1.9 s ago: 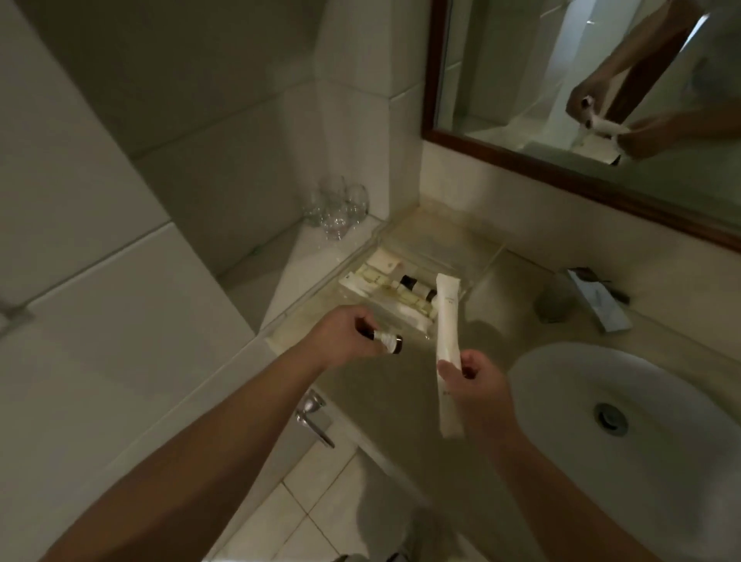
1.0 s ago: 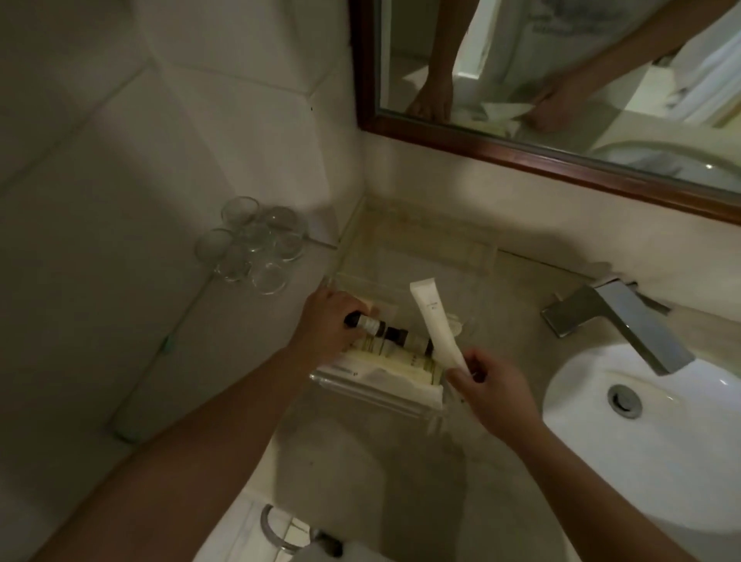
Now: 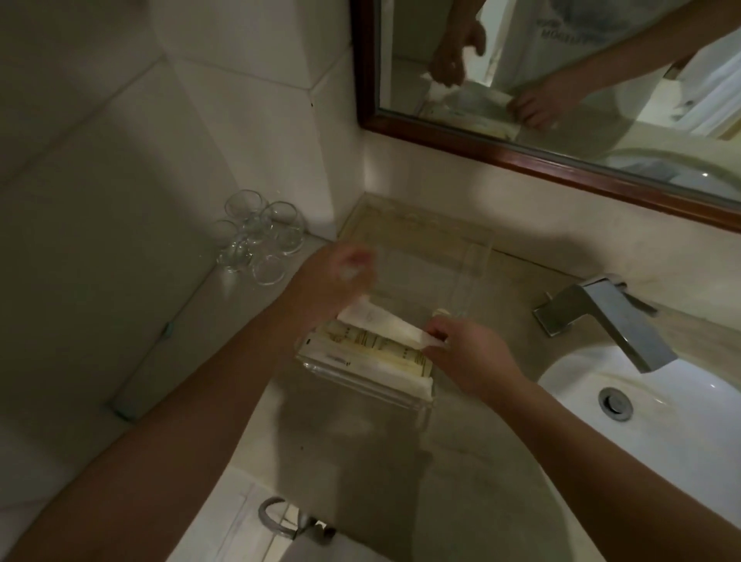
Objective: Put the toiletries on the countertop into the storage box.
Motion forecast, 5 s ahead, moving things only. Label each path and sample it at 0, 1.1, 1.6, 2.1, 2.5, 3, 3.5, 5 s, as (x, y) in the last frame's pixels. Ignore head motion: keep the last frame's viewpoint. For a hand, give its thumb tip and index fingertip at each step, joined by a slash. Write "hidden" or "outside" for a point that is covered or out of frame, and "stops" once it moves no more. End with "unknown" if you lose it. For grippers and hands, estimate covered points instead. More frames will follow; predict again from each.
long white toiletry packet: (391, 327) (376, 343) (376, 344) (371, 332) (373, 341) (370, 310) (377, 306) (388, 355)
left hand: (381, 268)/(378, 251) (327, 315)/(329, 312) (325, 313)/(324, 298) (355, 331)/(355, 333) (360, 338)/(370, 359) (396, 314)/(392, 315) (323, 276)/(339, 285) (377, 350)/(382, 348)
right hand: (425, 344)/(421, 339) (424, 349)/(423, 348) (429, 350)/(431, 345) (434, 297)/(439, 290) (441, 305)/(435, 302) (409, 335)/(406, 328) (438, 324)/(433, 321) (454, 385)/(454, 381)

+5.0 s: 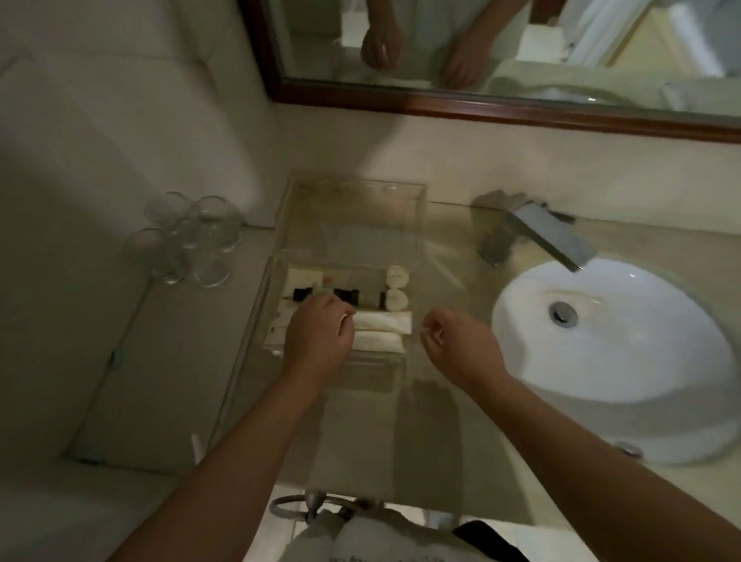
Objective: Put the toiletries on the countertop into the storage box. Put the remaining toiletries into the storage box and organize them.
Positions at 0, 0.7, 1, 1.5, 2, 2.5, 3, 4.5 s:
yellow sachet: hidden outside outside outside outside outside outside (305, 287)
yellow striped sachet: hidden outside outside outside outside outside (634, 548) (371, 297)
left hand: (344, 317)/(349, 314) outside outside outside outside outside outside (285, 278)/(279, 281)
right hand: (423, 330)/(423, 328) outside outside outside outside outside (632, 506)/(624, 524) (384, 312)/(381, 305)

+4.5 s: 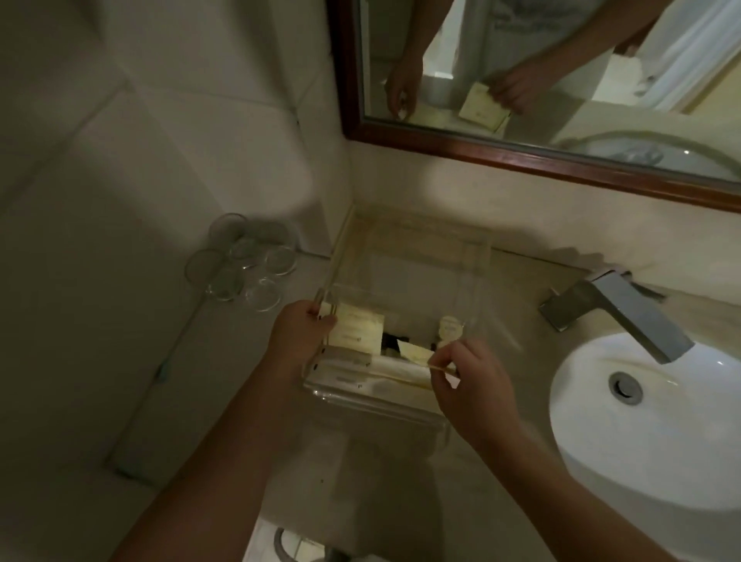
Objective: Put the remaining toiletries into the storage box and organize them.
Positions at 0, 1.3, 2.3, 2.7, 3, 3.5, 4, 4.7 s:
yellow sachet: (352, 328) (367, 372) (364, 325) (367, 323) (365, 318) (364, 317) (361, 314) (360, 313)
yellow striped sachet: (424, 357) (411, 384) (403, 333) (411, 334) (415, 325) (414, 324) (414, 322) (429, 324)
left hand: (334, 317)/(326, 319) (364, 396)/(366, 357) (365, 354)/(365, 311) (360, 339)/(359, 329) (360, 330)/(360, 326) (365, 337)/(369, 324) (377, 353)/(374, 318) (419, 358)/(413, 322)
right hand: (436, 375)/(434, 370) (409, 411)/(416, 381) (402, 359)/(410, 341) (421, 359)/(426, 354) (428, 351)/(429, 350) (421, 358)/(419, 335) (414, 361)/(413, 333) (461, 386)/(461, 347)

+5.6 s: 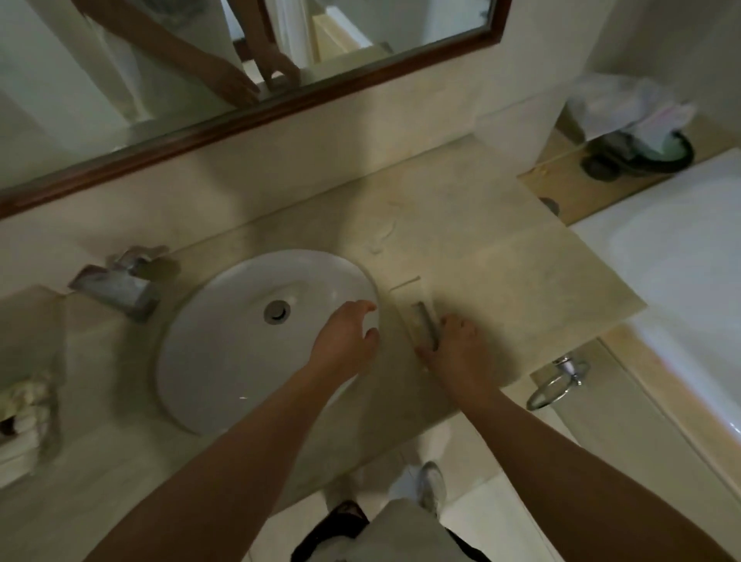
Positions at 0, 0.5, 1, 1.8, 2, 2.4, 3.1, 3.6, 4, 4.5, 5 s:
razor in translucent packet: (421, 321) (263, 370) outside outside outside outside outside outside stops
clear storage box drawer: (23, 429) (23, 429) (23, 429) (23, 429) (23, 429) (23, 429) (23, 429) (23, 429) outside outside outside
left hand: (373, 326)/(372, 302) (249, 353)/(241, 355) outside outside outside outside outside outside outside outside outside
right hand: (419, 343)/(444, 329) (289, 394)/(288, 371) outside outside outside outside outside (3, 441)/(38, 415) (6, 460)/(14, 463) (13, 441)/(17, 456) outside

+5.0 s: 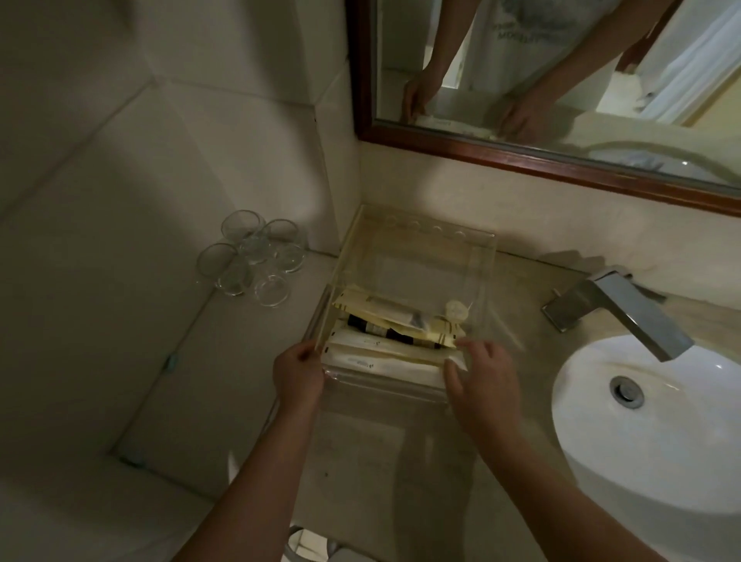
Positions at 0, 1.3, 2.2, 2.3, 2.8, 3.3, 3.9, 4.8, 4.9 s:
razor in translucent packet: (391, 309) (384, 324) (389, 321) (388, 320) (393, 309) (392, 313) (396, 299) stops
clear storage box drawer: (394, 341) (379, 364) (385, 363) (385, 363) (385, 363) (385, 363) (385, 363) (390, 350) (391, 349)
left hand: (318, 356)/(321, 342) (303, 358)/(306, 346) (360, 313)/(343, 305) (359, 314)/(342, 303) (372, 324)/(380, 312) (373, 335)/(383, 312) (314, 325)/(310, 311) (314, 340)/(315, 336) (315, 339)/(314, 335)
right hand: (449, 360)/(457, 339) (416, 365)/(413, 349) (414, 333)/(425, 329) (414, 337)/(427, 325) (421, 340)/(424, 336) (409, 345)/(408, 325) (459, 365)/(479, 349) (467, 372)/(466, 382) (469, 368)/(467, 378)

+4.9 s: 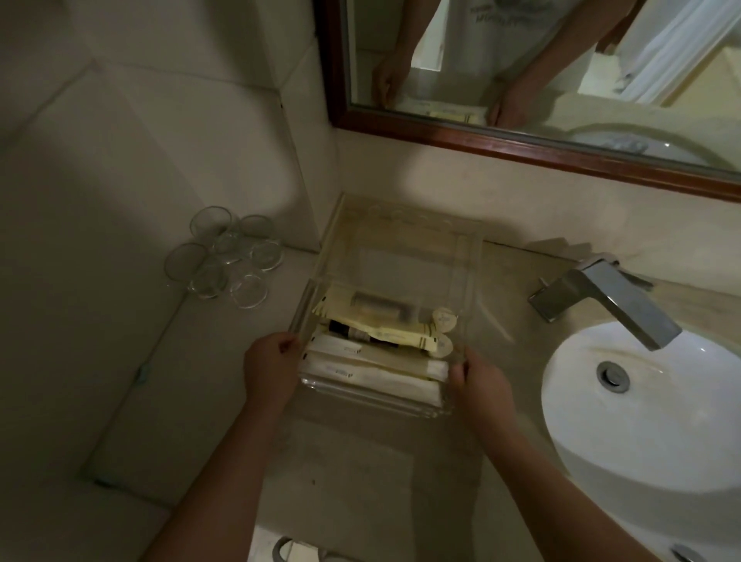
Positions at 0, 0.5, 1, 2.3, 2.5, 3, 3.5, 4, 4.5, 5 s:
clear storage box drawer: (377, 348) (382, 342) (383, 336) (390, 312) (389, 308) (395, 295) (397, 280) (401, 266) (401, 264) (400, 259)
left hand: (297, 341)/(297, 337) (302, 338)/(303, 337) (304, 326)/(303, 319) (310, 313)/(310, 307) (312, 308)/(313, 302) (313, 299)/(314, 293) (352, 322)/(309, 271) (356, 303)/(319, 273) (359, 298)/(319, 275) (357, 291)/(317, 275)
right hand: (458, 364)/(456, 375) (462, 350)/(460, 360) (463, 351)/(456, 361) (378, 339)/(409, 305) (395, 356)/(413, 316) (436, 355)/(475, 318) (437, 335)/(481, 297) (443, 312)/(471, 292) (440, 313)/(476, 296) (450, 321)/(471, 306)

